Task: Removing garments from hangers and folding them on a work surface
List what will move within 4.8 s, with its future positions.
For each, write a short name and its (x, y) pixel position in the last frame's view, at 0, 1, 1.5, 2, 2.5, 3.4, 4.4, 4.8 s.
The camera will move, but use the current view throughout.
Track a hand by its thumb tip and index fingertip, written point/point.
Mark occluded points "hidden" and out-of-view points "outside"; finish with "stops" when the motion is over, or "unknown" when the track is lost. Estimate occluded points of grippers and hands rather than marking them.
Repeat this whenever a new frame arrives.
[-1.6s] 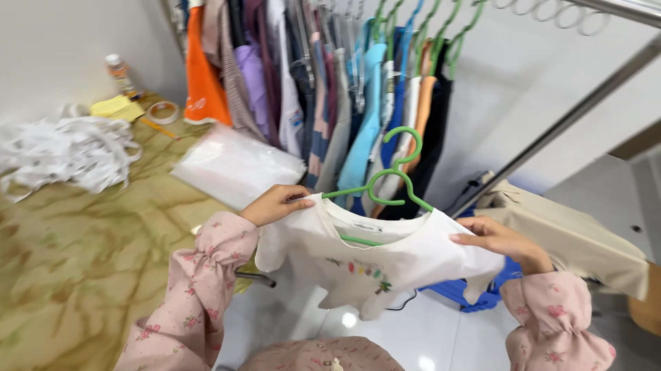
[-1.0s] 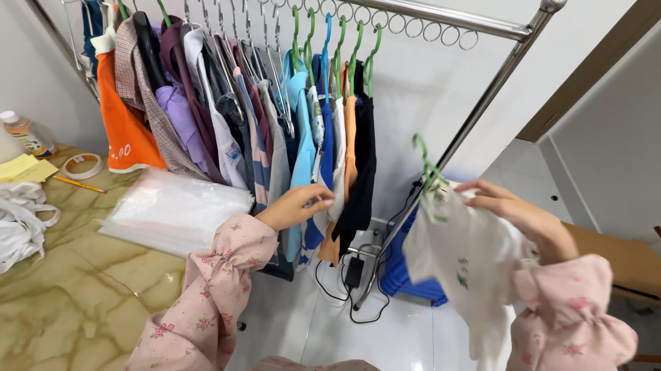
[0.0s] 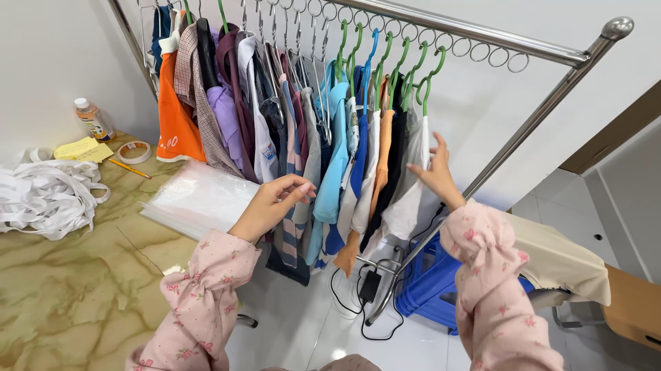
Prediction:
left hand: (306, 186)/(315, 190) (313, 207)/(320, 212) (150, 253)/(160, 249) outside outside outside outside outside
right hand: (406, 166)/(435, 132) (423, 225)/(429, 224) (330, 186)/(333, 188) (157, 236)/(161, 239) (93, 294)/(106, 280) (135, 288)/(135, 270) stops

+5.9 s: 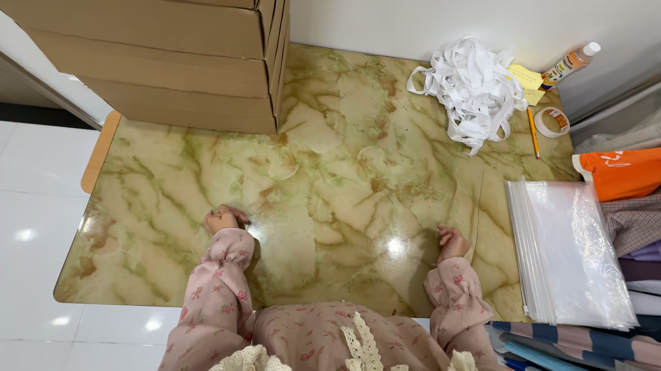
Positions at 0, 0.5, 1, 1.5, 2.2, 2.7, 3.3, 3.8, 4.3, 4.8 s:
left hand: (228, 205)/(244, 211) (288, 210)/(287, 215) (307, 217)/(305, 221) (312, 207)/(312, 188) (306, 215)/(306, 221) (312, 209)/(309, 219) (325, 218)/(314, 226) (321, 213)/(311, 222) (345, 206)/(339, 212) (466, 267)/(456, 274)
right hand: (451, 228)/(442, 230) (405, 209)/(407, 206) (388, 209)/(389, 205) (390, 218)/(397, 211) (383, 213)/(386, 197) (385, 219)/(392, 219) (381, 211)/(390, 205) (395, 221)/(405, 204) (482, 262)/(487, 250) outside

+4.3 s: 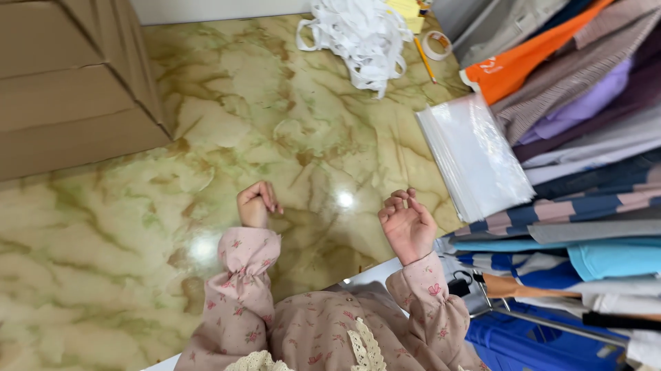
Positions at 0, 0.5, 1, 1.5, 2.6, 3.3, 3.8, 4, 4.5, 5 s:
white T-shirt with colorful print: (630, 307) (630, 307) (630, 307) (630, 307) outside outside outside outside outside outside
left hand: (273, 199)/(268, 207) (399, 214)/(392, 225) (541, 314)/(545, 322) outside outside outside outside outside (549, 308)/(546, 294) (567, 299)/(560, 280)
right hand: (411, 202)/(412, 190) (531, 254)/(524, 251) (645, 360)/outside outside outside outside outside outside outside outside

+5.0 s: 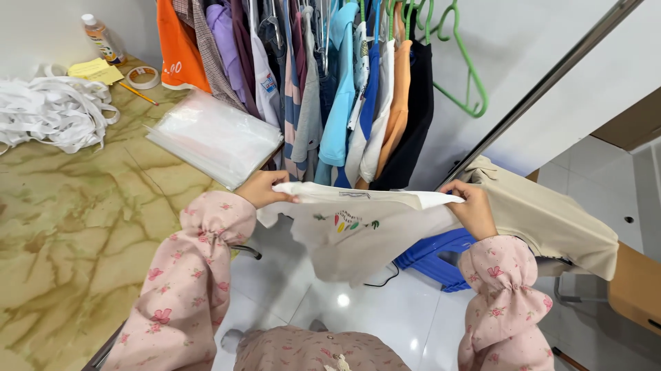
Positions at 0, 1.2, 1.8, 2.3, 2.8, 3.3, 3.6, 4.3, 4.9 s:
white T-shirt with colorful print: (356, 229) (336, 228) (328, 236) (349, 241) (267, 215) (116, 286) (99, 278) (91, 265) (126, 271)
left hand: (296, 201)/(284, 190) (321, 182)/(315, 181) (322, 200)/(336, 199) (312, 202)/(314, 191) (208, 227)/(217, 214) (44, 291)/(42, 265) (17, 285)/(11, 269) (39, 265)/(36, 256) (90, 268)/(67, 244)
right hand: (441, 200)/(441, 192) (348, 186)/(350, 191) (331, 209)/(326, 189) (369, 213)/(360, 183) (315, 189)/(307, 185) (135, 206)/(118, 203) (91, 207)/(80, 207) (91, 210)/(70, 205) (118, 231)/(94, 222)

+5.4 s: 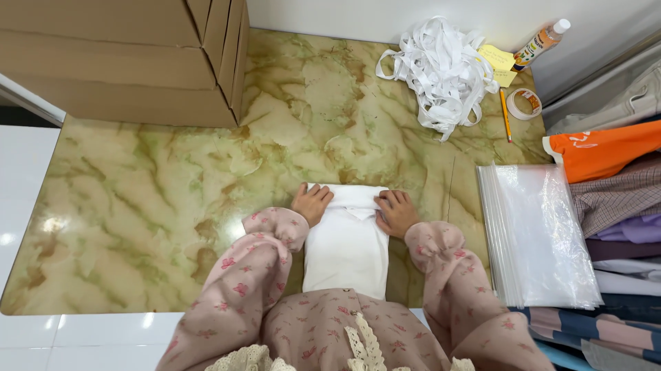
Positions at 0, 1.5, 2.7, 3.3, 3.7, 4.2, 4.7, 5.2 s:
white T-shirt with colorful print: (347, 240) (359, 246) (357, 239) (354, 230) (350, 223) (355, 219) (356, 222) (352, 226)
left hand: (328, 200)/(329, 198) (339, 205)/(329, 192) (333, 212)/(326, 203) (330, 193)/(330, 170) (334, 175)/(332, 176) (338, 183)/(333, 166) (330, 209)/(311, 174) (338, 202)/(335, 180)
right hand: (376, 213)/(375, 201) (381, 209)/(389, 199) (374, 203)/(366, 189) (370, 200)/(369, 181) (376, 203)/(369, 178) (369, 198)/(367, 180) (377, 207)/(373, 182) (370, 213)/(365, 190)

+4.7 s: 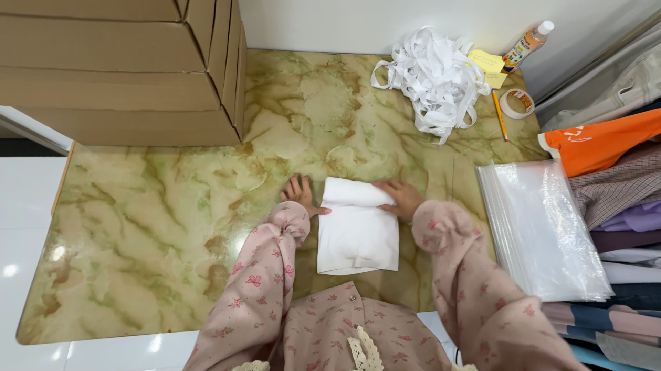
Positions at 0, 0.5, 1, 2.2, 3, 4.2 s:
white T-shirt with colorful print: (357, 224) (353, 229) (358, 223) (367, 195) (344, 192) (283, 101)
left hand: (330, 213)/(310, 179) (338, 206)/(334, 184) (343, 231)/(329, 192) (345, 199)/(340, 191) (311, 175)/(304, 176) (297, 133)/(273, 131)
right hand: (376, 207)/(372, 183) (370, 214)/(364, 191) (375, 217)/(369, 198) (377, 208)/(393, 187) (361, 218)/(355, 205) (313, 184)/(327, 147)

